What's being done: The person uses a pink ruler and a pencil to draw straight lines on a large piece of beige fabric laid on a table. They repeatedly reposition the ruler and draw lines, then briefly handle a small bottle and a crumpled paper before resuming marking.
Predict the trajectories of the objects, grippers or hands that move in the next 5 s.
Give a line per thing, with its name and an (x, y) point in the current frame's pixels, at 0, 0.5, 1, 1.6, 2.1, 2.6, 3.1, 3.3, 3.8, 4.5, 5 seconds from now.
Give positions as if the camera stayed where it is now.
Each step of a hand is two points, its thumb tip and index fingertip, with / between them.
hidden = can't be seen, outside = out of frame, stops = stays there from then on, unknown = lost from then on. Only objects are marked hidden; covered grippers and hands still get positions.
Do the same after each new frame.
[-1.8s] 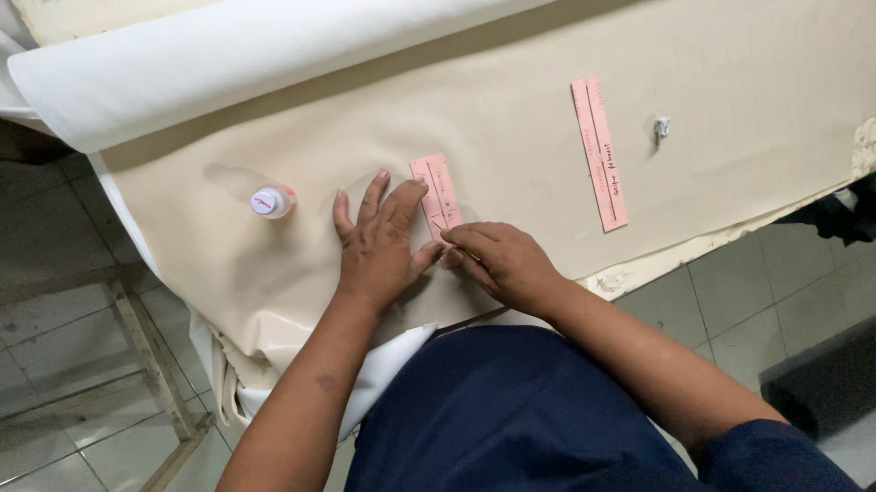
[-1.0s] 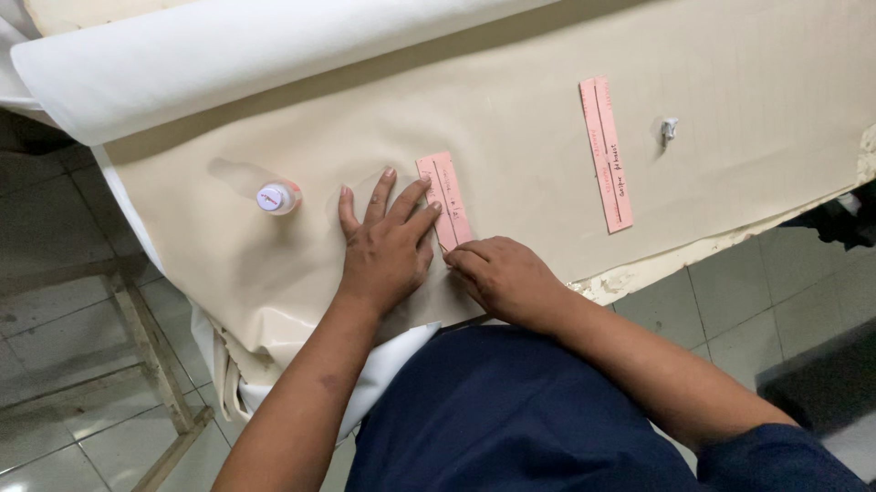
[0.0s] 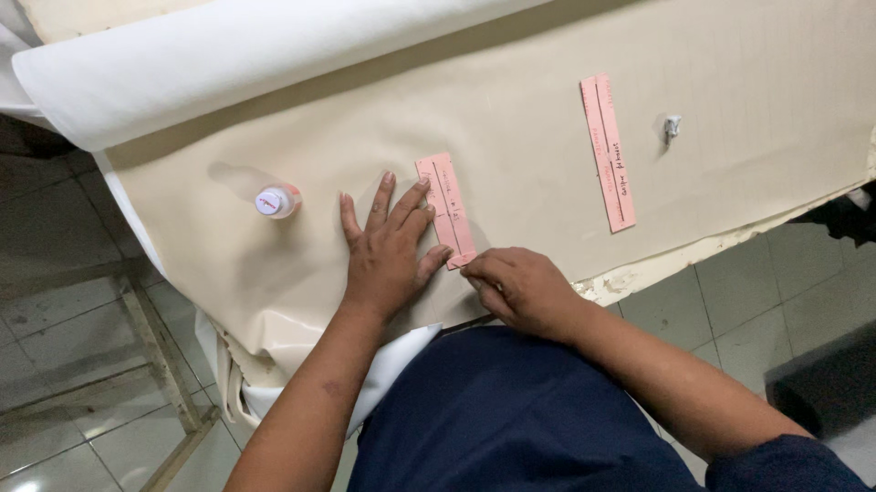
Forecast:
thin yellow pencil: (468, 276) (489, 221) (493, 215) (501, 218) (501, 219) (505, 201) (467, 155) (455, 151) (467, 149) (475, 149) (476, 150)
left hand: (446, 254)/(430, 214) (447, 253)/(431, 214) (454, 261)/(452, 236) (457, 274)/(451, 237) (454, 272)/(448, 234) (457, 271)/(450, 234) stops
right hand: (478, 290)/(467, 273) (486, 224)/(478, 217) (491, 216)/(485, 213) (492, 223)/(475, 223) (489, 228)/(475, 225) (495, 204)/(476, 215) (466, 154)/(453, 152) (448, 154)/(439, 152) (458, 152)/(455, 146) stops

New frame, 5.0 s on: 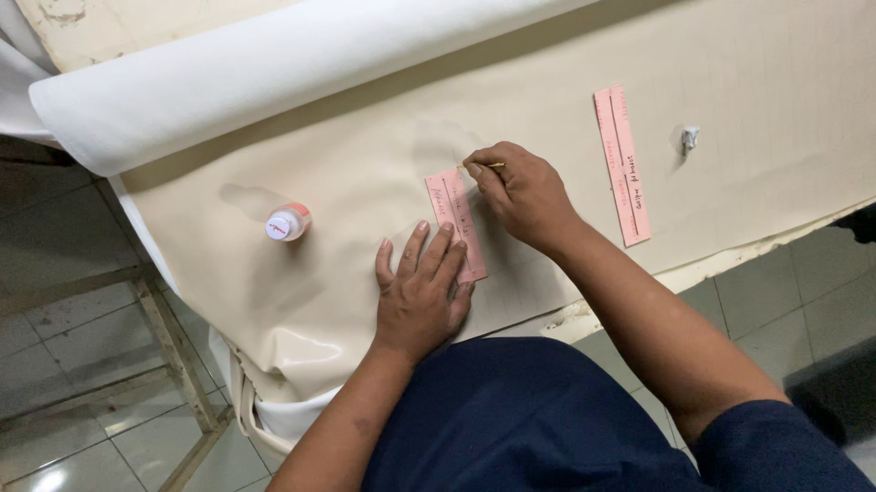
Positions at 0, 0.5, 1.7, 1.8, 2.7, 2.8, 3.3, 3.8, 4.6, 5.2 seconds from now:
short pink ruler: (456, 225) (456, 226) (435, 175) stops
thin yellow pencil: (486, 165) (504, 168) (514, 204) (514, 203) (514, 203) (514, 203) (513, 202) (504, 213) (475, 230) (495, 202)
left hand: (466, 280)/(461, 247) (467, 281)/(460, 247) (451, 239)/(440, 198) (449, 238)/(440, 197) (449, 238)/(441, 199) (448, 237)/(440, 198) (447, 235)/(441, 196) (447, 236)/(441, 205) (445, 240)/(437, 217) (447, 236)/(438, 214)
right hand: (475, 169)/(470, 164) (489, 168)/(486, 174) (513, 202)/(514, 194) (513, 202)/(513, 194) (515, 202)/(514, 194) (513, 201)/(514, 193) (514, 203)/(513, 194) (503, 215)/(502, 204) (472, 237)/(462, 223) (483, 209)/(469, 206)

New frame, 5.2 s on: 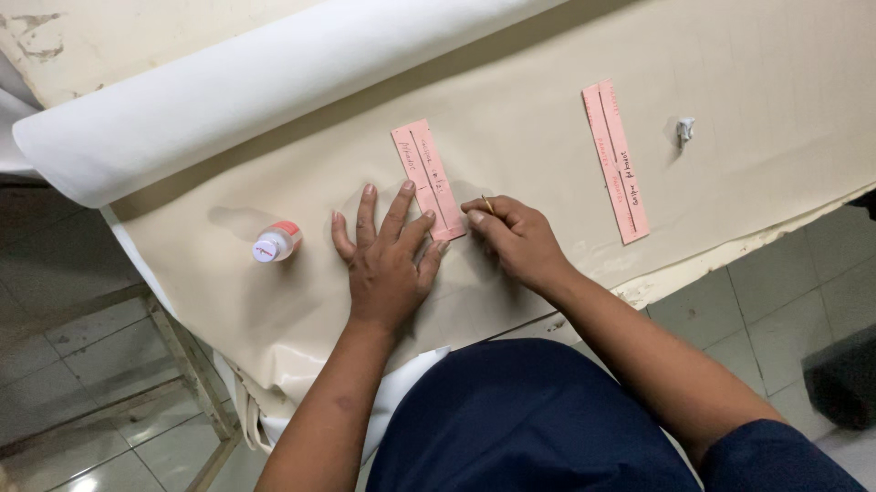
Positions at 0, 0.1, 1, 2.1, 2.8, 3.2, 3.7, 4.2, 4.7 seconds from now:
thin yellow pencil: (487, 206) (491, 192) (486, 193) (408, 156) (432, 107) (451, 110) (441, 131) (444, 166) (451, 174)
left hand: (441, 244)/(431, 221) (442, 244)/(432, 222) (442, 243)/(437, 218) (453, 253)/(446, 227) (451, 232)/(448, 229) (451, 235)/(453, 218) stops
right hand: (476, 215)/(462, 211) (484, 202)/(469, 207) (484, 196)/(476, 190) (404, 163)/(405, 157) (419, 112)/(427, 115) (440, 115)/(443, 113) (433, 136)/(430, 127) (435, 171)/(438, 167) (443, 179)/(443, 176)

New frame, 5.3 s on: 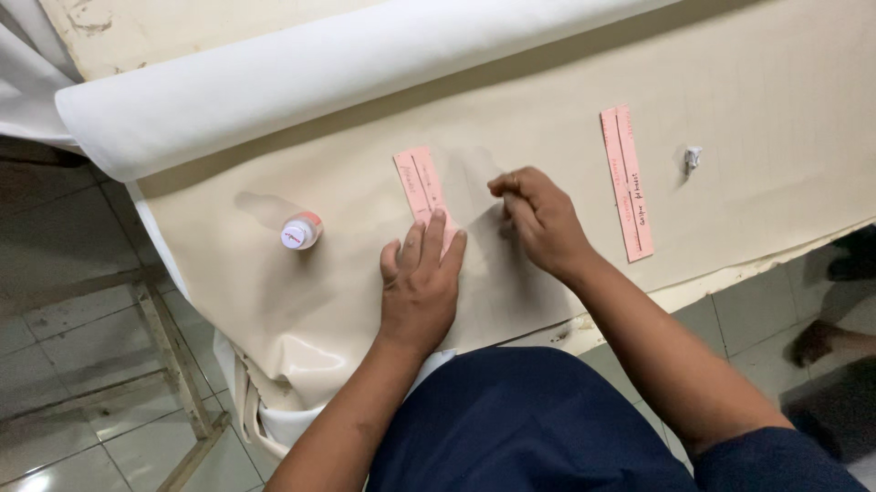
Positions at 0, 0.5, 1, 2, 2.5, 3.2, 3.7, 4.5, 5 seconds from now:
short pink ruler: (427, 202) (422, 232) (421, 226) (381, 282) (437, 282) (468, 253) stops
thin yellow pencil: (486, 214) (495, 238) (494, 230) (554, 261) (521, 291) (518, 276) (535, 211) (469, 194) (492, 186)
left hand: (448, 264)/(458, 233) (423, 299)/(410, 271) (429, 284)/(396, 250) (394, 325)/(359, 285) (450, 328)/(436, 274) (468, 279)/(443, 220) stops
right hand: (513, 198)/(496, 192) (495, 250)/(491, 239) (491, 246)/(493, 234) (551, 270)/(552, 253) (512, 295)/(504, 298) (493, 281)/(492, 282) (527, 199)/(512, 199) (467, 195)/(464, 191) (488, 189)/(492, 183)

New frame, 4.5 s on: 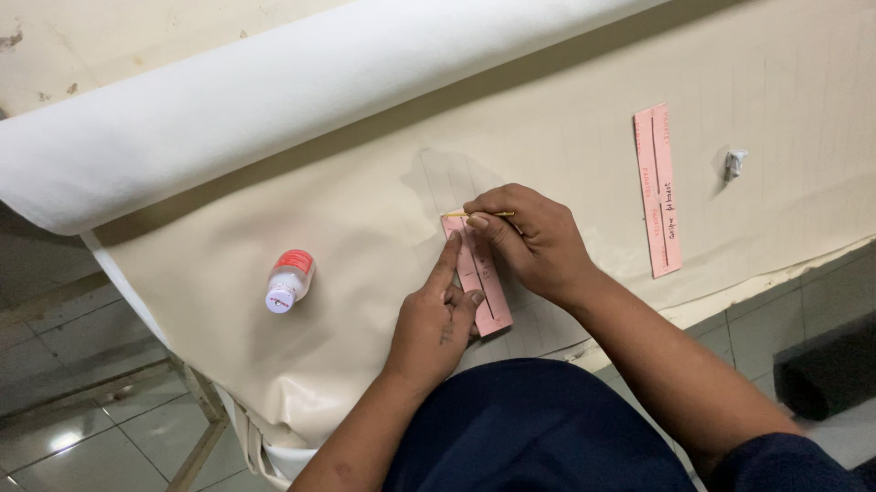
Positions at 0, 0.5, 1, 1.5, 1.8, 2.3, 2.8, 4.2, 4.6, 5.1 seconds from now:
short pink ruler: (476, 273) (477, 269) (404, 294) (430, 272) (437, 278) (429, 269) (424, 257) (419, 255) (414, 253) (398, 251)
thin yellow pencil: (479, 215) (506, 207) (562, 254) (562, 263) (561, 262) (560, 262) (570, 300) (558, 341) (587, 333) (630, 319)
left hand: (479, 298)/(451, 234) (478, 297)/(450, 234) (409, 325)/(377, 280) (436, 305)/(417, 265) (448, 339)/(440, 290) (447, 329)/(431, 279) (434, 317)/(421, 272) (433, 311)/(416, 267) (425, 308)/(411, 269) (422, 291)/(401, 266)
right hand: (477, 217)/(473, 211) (502, 211)/(506, 204) (565, 253)/(556, 239) (547, 274)/(550, 251) (546, 273)/(551, 251) (544, 272)/(551, 252) (568, 304)/(568, 290) (545, 362)/(551, 311) (578, 351)/(581, 297) (617, 333)/(609, 290)

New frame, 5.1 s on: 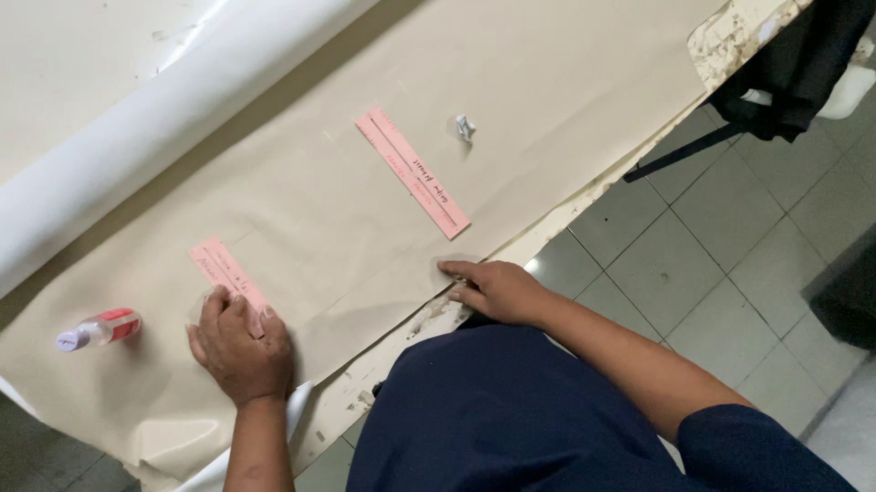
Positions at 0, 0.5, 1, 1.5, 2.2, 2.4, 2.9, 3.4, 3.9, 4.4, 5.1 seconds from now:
thin yellow pencil: (461, 282) (491, 266) (500, 251) (521, 227) (553, 199) (569, 184) (594, 162) (620, 140) (639, 126) (659, 109) hidden
right hand: (450, 297)/(438, 264) (479, 279)/(470, 248) (490, 263)/(491, 227) (513, 232)/(521, 204) (544, 201)/(555, 179) (559, 187)/(574, 164) (583, 164)/(600, 143) (607, 133)/(623, 114) (622, 114)/(641, 96) (644, 103)/(660, 93) (507, 137)/(508, 118)

